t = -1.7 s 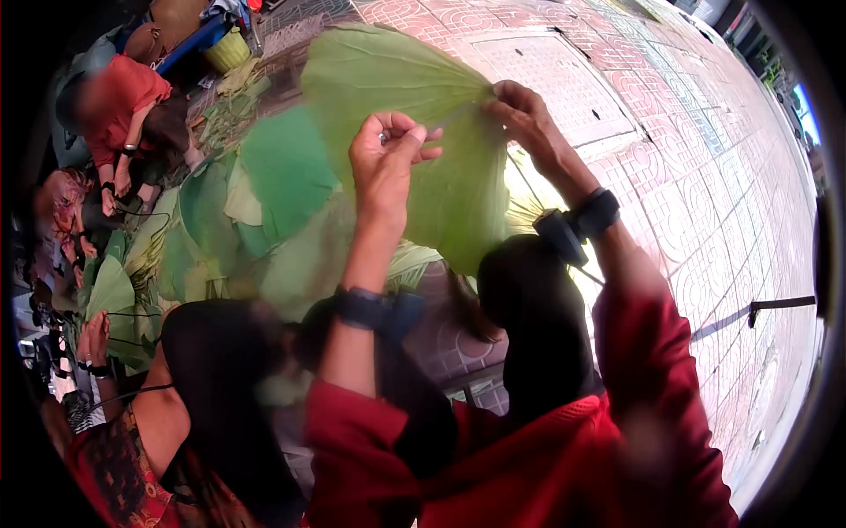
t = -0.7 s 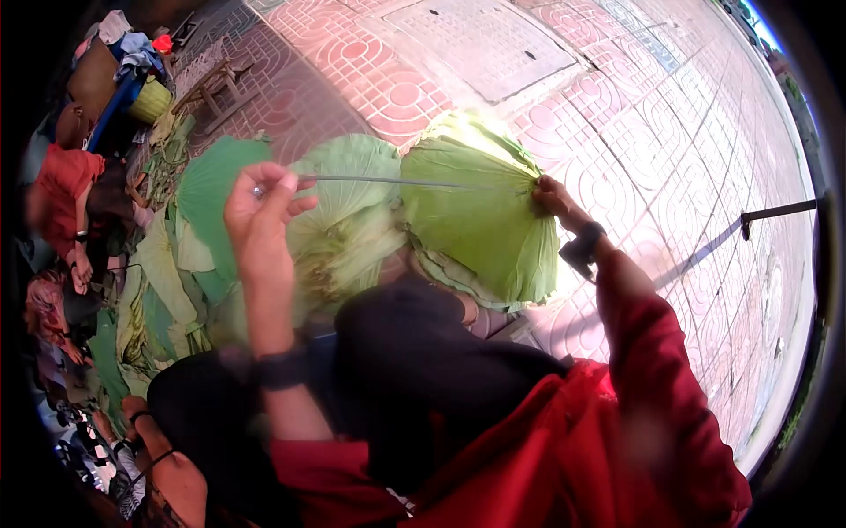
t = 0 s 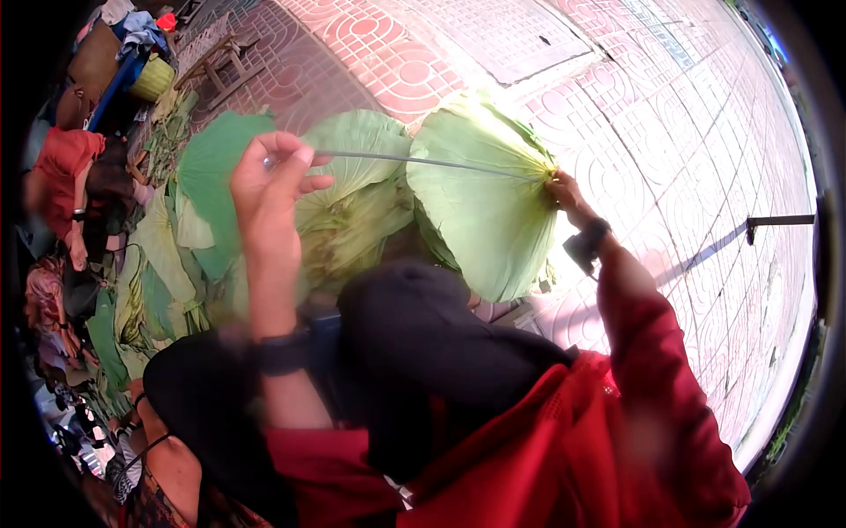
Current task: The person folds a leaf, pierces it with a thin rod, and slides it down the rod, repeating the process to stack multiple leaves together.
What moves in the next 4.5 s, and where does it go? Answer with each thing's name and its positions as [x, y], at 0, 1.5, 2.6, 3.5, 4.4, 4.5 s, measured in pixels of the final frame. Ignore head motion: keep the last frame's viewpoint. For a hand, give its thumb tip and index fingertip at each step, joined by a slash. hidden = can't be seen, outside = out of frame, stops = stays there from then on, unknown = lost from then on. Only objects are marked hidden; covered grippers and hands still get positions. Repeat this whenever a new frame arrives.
thin metal rod: [416, 161] [396, 165] [401, 180] [396, 172] [403, 169] [404, 169]
left hand: [305, 148]/[300, 141] [264, 161]/[260, 149] [283, 163]/[278, 152] stops
right hand: [550, 181]/[544, 176] [537, 178]/[538, 173] [539, 176]/[534, 173] [531, 160]/[537, 158] [541, 202]/[544, 204] [543, 203]/[545, 203]

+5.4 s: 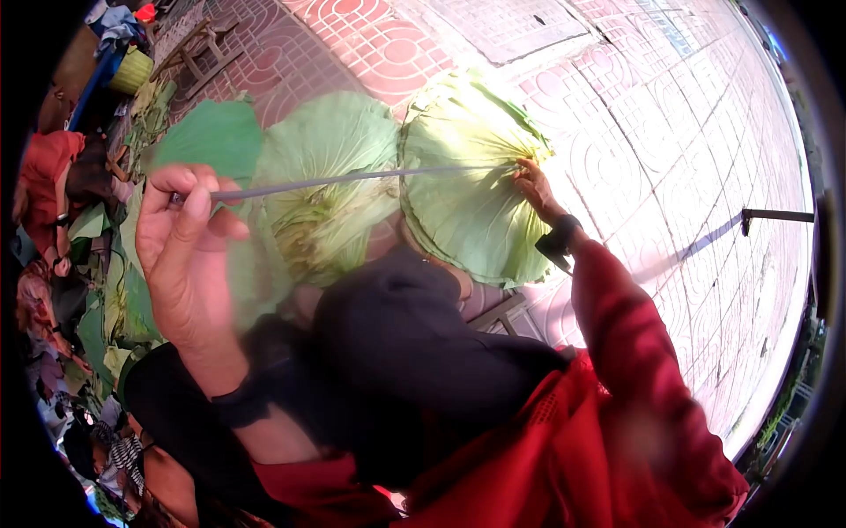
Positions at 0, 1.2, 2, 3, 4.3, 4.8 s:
folded green lotus leaf: [476, 193] [487, 169] stops
thin metal rod: [360, 176] [262, 250] hidden hidden [361, 184] [380, 167]
left hand: [198, 189]/[192, 177] [185, 223]/[179, 210] [215, 185]/[215, 175] [228, 164]/[246, 129] [215, 183]/[212, 147] [259, 160]/[236, 122]
right hand: [517, 181]/[515, 161] [207, 229]/[211, 214] [233, 172]/[242, 164] [227, 163]/[237, 156] [209, 164]/[215, 160] [215, 127]/[224, 126]

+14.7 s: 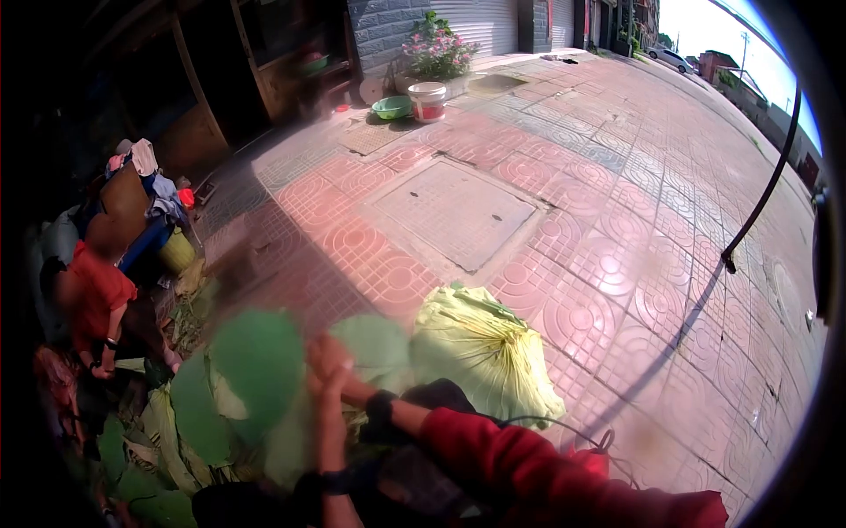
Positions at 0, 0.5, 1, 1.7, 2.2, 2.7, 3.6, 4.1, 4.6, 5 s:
thin metal rod: [407, 366] [409, 365] [411, 363] [412, 365] [415, 365] [412, 366] [417, 372] [391, 373] [388, 373] [369, 401]
left hand: [342, 366]/[319, 342] [345, 367]/[325, 347] [345, 366]/[328, 349] [345, 367]/[319, 339] [347, 369]/[323, 344] [352, 367]/[330, 341] [356, 370]/[339, 345] [346, 369]/[331, 343] [341, 367]/[333, 347] [343, 360]/[329, 341]
right hand: [306, 347]/[310, 342] [312, 357]/[310, 346] [314, 364]/[312, 354] [317, 361]/[314, 352] [328, 361]/[322, 353] [332, 361]/[326, 353] [323, 357]/[316, 351] [314, 344]/[312, 343] [322, 352]/[316, 346] [319, 338]/[313, 336]

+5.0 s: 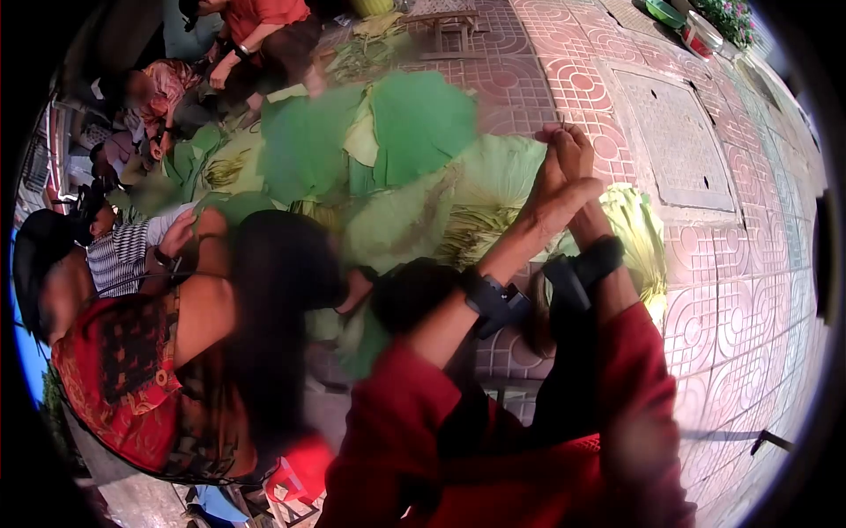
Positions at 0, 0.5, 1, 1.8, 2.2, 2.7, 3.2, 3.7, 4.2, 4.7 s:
thin metal rod: [560, 239] [577, 213] [583, 205] [583, 208] [583, 206] hidden hidden hidden hidden hidden
left hand: [585, 180]/[577, 149] [571, 162]/[570, 165] [487, 140]/[495, 155] [492, 155]/[498, 170] [529, 160]/[529, 172] [577, 169]/[568, 171] [572, 154]/[558, 154] [602, 199]/[565, 162] [598, 196]/[575, 166] [595, 192]/[574, 182]
right hand: [553, 137]/[546, 130] [564, 133]/[553, 134] [573, 127]/[562, 130] [561, 124]/[550, 128] [560, 125]/[546, 128] [562, 138]/[550, 139] [552, 132]/[542, 132] [558, 146]/[546, 145] [560, 140]/[546, 139] [553, 139]/[538, 140]

